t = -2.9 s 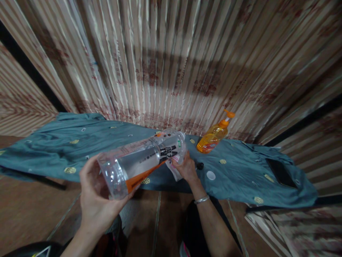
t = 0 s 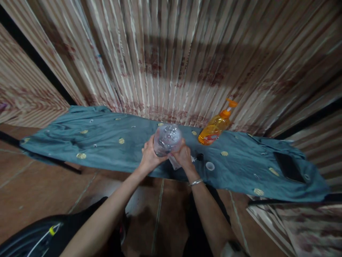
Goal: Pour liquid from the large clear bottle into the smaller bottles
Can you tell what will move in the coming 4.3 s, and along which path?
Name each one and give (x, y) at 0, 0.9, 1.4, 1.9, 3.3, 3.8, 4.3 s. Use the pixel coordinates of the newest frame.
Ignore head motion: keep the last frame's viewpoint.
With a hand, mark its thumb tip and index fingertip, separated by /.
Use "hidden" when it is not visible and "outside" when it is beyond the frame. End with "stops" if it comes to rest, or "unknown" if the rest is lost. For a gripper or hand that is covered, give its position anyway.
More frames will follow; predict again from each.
large clear bottle with orange label: (167, 140) (134, 172) (132, 174) (135, 175) (122, 141) (129, 132) (129, 132)
left hand: (170, 157)/(158, 139) (127, 170)/(134, 168) (123, 173)/(133, 167) (126, 172)/(140, 165) (135, 143)/(121, 135) (133, 130)/(128, 126) (128, 138)/(113, 132)
right hand: (171, 149)/(176, 143) (173, 149)/(181, 145) (172, 149)/(181, 143) (168, 169)/(182, 142) (194, 187)/(202, 167) (207, 174)/(210, 161) (207, 165)/(208, 153)

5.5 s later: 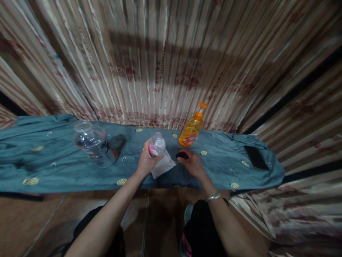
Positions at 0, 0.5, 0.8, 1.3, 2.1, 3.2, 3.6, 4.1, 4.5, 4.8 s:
black bottle cap: (181, 155) (163, 134) (161, 137) stops
right hand: (179, 157)/(177, 152) (166, 138)/(158, 133) (163, 140)/(158, 138) (162, 141)/(158, 137) (160, 142)/(158, 134) (157, 140)/(162, 136) (159, 140)/(162, 137) (157, 140)/(162, 136) (162, 140)/(159, 136) (159, 142)/(159, 133)

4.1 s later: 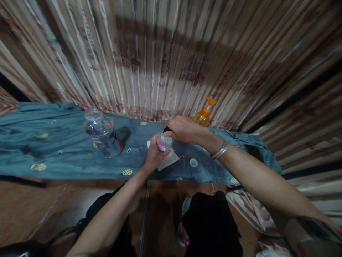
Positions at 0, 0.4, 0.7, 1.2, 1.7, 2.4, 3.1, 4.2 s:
small clear bottle with pink label: (164, 143) (164, 144) (164, 143) (164, 143) (161, 141) (149, 144) (152, 143) (159, 142)
black bottle cap: (167, 131) (167, 131) (168, 131) (167, 131) (162, 130) (149, 129) (154, 130) (160, 129)
white tissue: (168, 159) (168, 159) (168, 159) (168, 159) (168, 159) (163, 155) (155, 138) (160, 147)
left hand: (170, 150)/(159, 134) (170, 150)/(159, 134) (170, 150)/(159, 134) (171, 150)/(160, 134) (168, 147)/(157, 135) (150, 141)/(146, 136) (159, 150)/(150, 135) (158, 152)/(154, 141)
right hand: (165, 134)/(169, 130) (169, 134)/(166, 130) (166, 135)/(166, 127) (165, 134)/(168, 130) (172, 129)/(172, 131) (167, 147)/(169, 149) (150, 138)/(153, 129) (152, 147)/(165, 139)

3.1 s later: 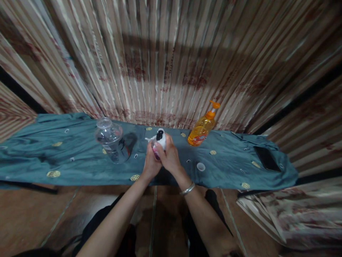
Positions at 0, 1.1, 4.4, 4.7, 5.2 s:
small clear bottle with pink label: (159, 148) (165, 147) (162, 156) (161, 157) (150, 151)
black bottle cap: (160, 135) (166, 133) (163, 143) (161, 143) (143, 136)
white tissue: (161, 143) (167, 152) (168, 165) (167, 169) (163, 166)
left hand: (166, 154)/(156, 140) (165, 157)/(161, 145) (169, 167)/(154, 146) (166, 160)/(162, 150) (162, 156)/(153, 146)
right hand: (156, 143)/(159, 134) (159, 152)/(170, 143) (169, 142)/(159, 153) (169, 148)/(159, 158) unknown

